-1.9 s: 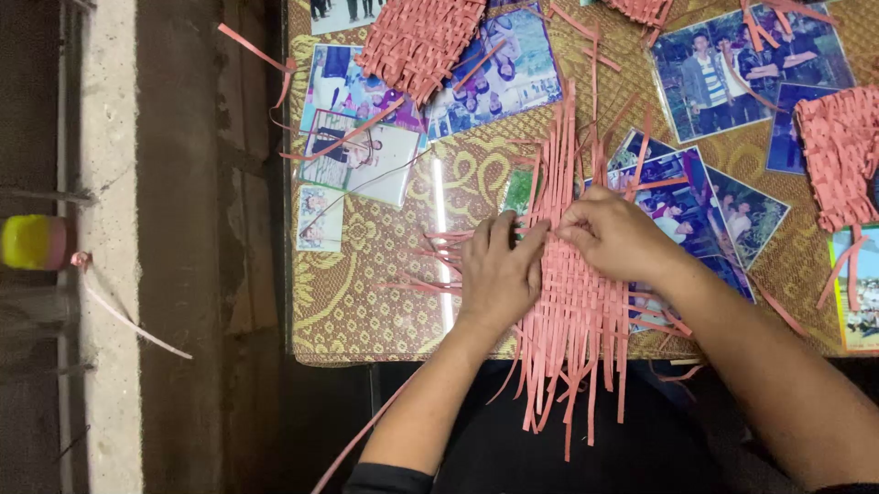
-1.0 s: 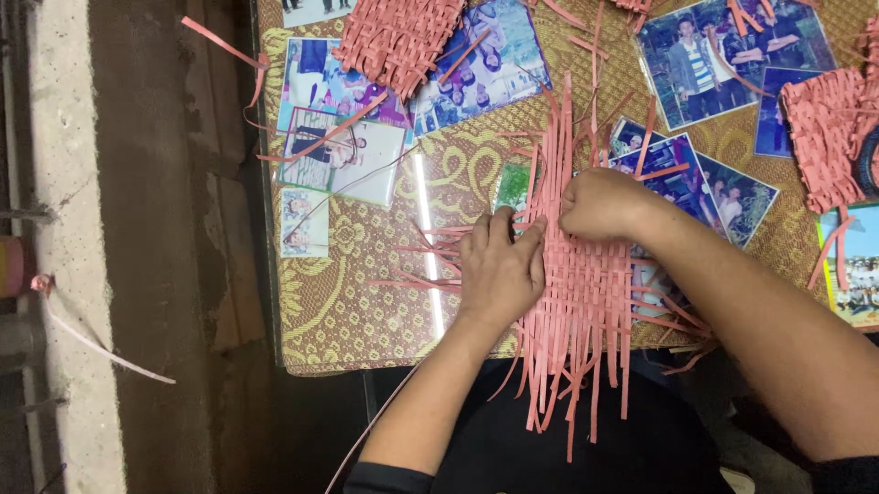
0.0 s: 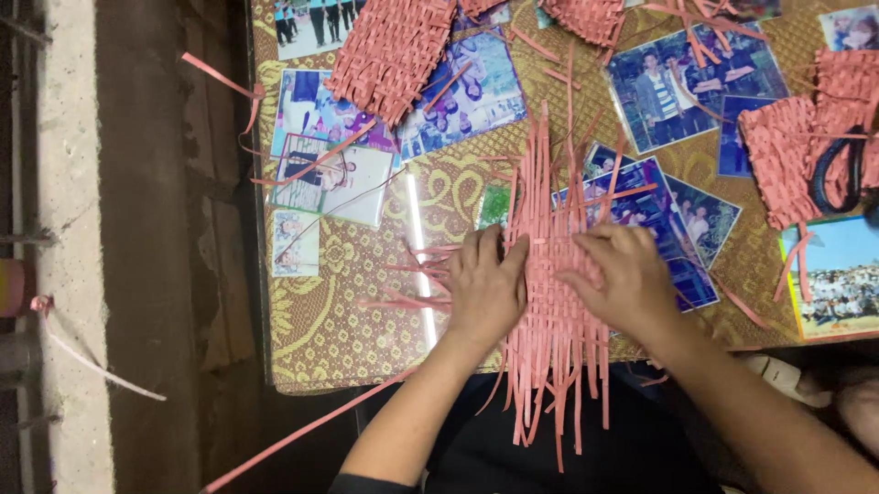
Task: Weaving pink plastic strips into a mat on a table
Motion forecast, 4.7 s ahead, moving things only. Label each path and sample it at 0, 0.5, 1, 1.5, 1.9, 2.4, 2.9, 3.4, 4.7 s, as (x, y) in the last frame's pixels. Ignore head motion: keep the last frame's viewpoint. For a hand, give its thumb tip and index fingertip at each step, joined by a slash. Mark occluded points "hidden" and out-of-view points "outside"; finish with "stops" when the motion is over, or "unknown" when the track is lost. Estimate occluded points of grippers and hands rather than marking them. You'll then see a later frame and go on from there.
left hand: (519, 268)/(527, 244) (549, 267)/(554, 228) (576, 267)/(581, 227) (543, 244)/(547, 227) (522, 248)/(522, 237) (521, 247)/(518, 241) stops
right hand: (562, 276)/(574, 239) (572, 265)/(592, 231) (590, 258)/(592, 238) (604, 248)/(595, 240) (600, 248)/(594, 240) (552, 239)/(547, 239) (546, 238)/(546, 243) (552, 242)/(551, 245) (537, 237)/(542, 243)

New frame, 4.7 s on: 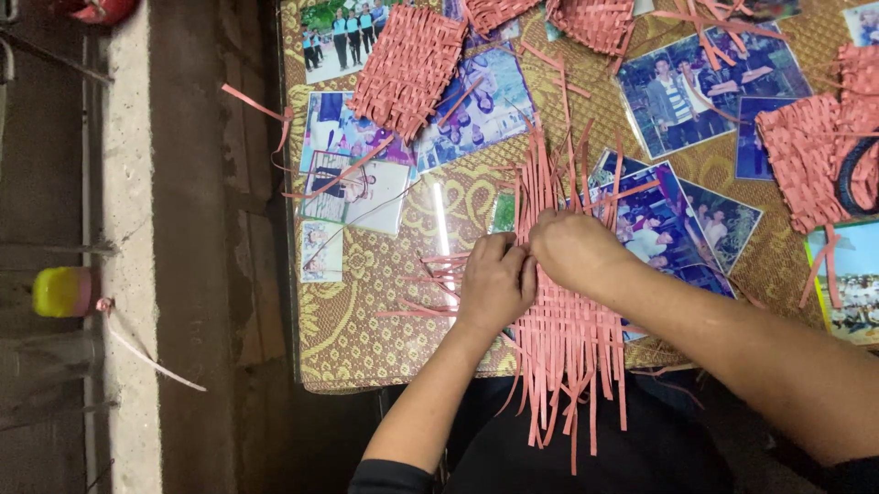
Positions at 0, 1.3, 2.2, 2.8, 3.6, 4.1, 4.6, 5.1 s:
right hand: (547, 245)/(552, 250) (547, 248)/(555, 249) (534, 239)/(526, 235) (536, 249)/(536, 239) (615, 256)/(612, 242) (615, 261)/(608, 248) (615, 261)/(606, 246) (605, 271)/(608, 241)

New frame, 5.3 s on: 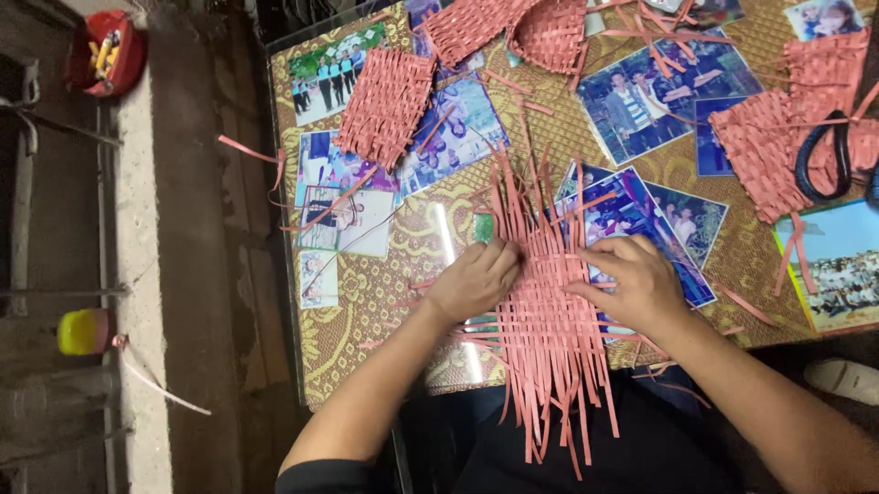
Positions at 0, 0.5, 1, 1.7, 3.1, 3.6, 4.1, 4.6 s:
left hand: (511, 273)/(512, 264) (501, 279)/(499, 272) (491, 272)/(496, 265) (510, 281)/(494, 268) (546, 285)/(532, 267) (500, 284)/(493, 265) (498, 279)/(493, 266) (504, 276)/(491, 283)
right hand: (568, 285)/(575, 253) (571, 284)/(569, 257) (570, 285)/(567, 260) (569, 286)/(564, 259) (567, 286)/(569, 265) (538, 266)/(539, 262) (536, 264)/(545, 264) (537, 271)/(537, 266)

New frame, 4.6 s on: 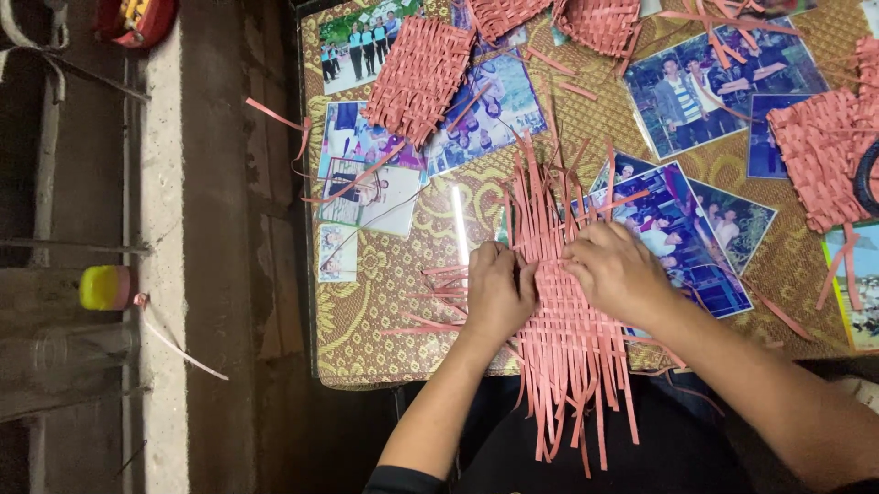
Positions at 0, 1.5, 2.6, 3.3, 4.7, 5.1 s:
left hand: (534, 269)/(520, 275) (535, 275)/(529, 263) (574, 290)/(579, 253) (579, 291)/(577, 250) (566, 278)/(546, 253) (570, 282)/(558, 248)
right hand: (570, 267)/(570, 261) (550, 290)/(566, 258) (583, 288)/(600, 247) (583, 285)/(593, 252) (590, 263)/(586, 252) (589, 264)/(584, 256)

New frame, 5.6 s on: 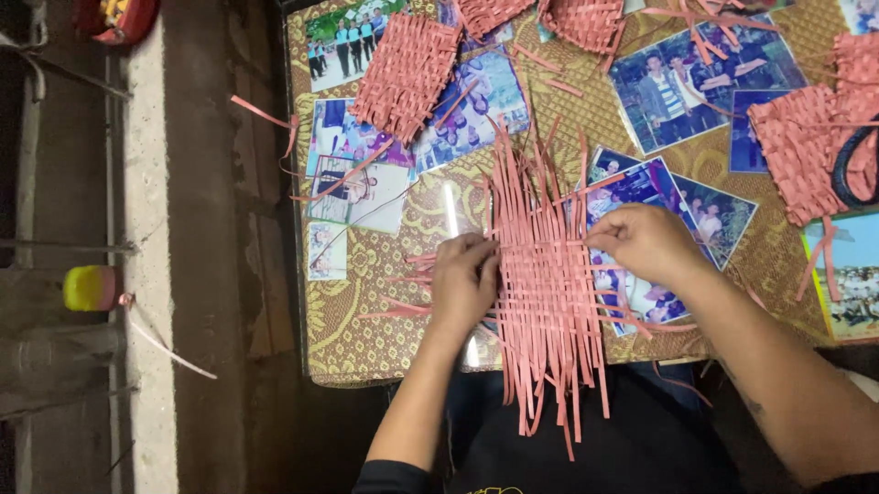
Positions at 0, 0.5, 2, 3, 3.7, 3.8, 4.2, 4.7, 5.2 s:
left hand: (498, 260)/(497, 247) (507, 257)/(501, 254) (489, 258)/(483, 248) (509, 270)/(504, 261) (549, 281)/(560, 253) (550, 283)/(559, 252) (548, 284)/(559, 256) (536, 266)/(547, 239) (550, 310)/(555, 301)
right hand: (593, 247)/(593, 240) (586, 247)/(589, 242) (568, 249)/(597, 235) (569, 256)/(597, 247) (565, 219)/(568, 207) (559, 223)/(564, 206) (565, 228)/(563, 218) (576, 264)/(570, 254) (591, 314)/(585, 302)

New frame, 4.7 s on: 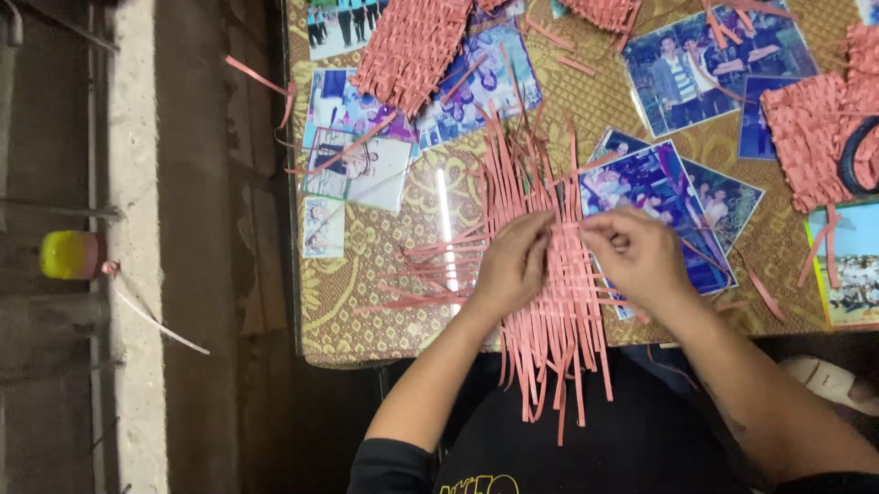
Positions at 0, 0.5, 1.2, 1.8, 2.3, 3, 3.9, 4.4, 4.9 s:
left hand: (544, 241)/(557, 213) (557, 286)/(562, 277) (565, 296)/(566, 282) (556, 287)/(564, 281) (555, 313)/(555, 309) (553, 300)/(551, 296) (484, 252)/(485, 248) (483, 250)/(485, 248) (553, 312)/(556, 304)
right hand: (584, 241)/(579, 230) (598, 291)/(592, 279) (604, 301)/(595, 292) (605, 285)/(600, 280) (606, 317)/(596, 308) (608, 304)/(599, 304) (618, 289)/(613, 293) (616, 286)/(612, 289) (592, 324)/(591, 306)

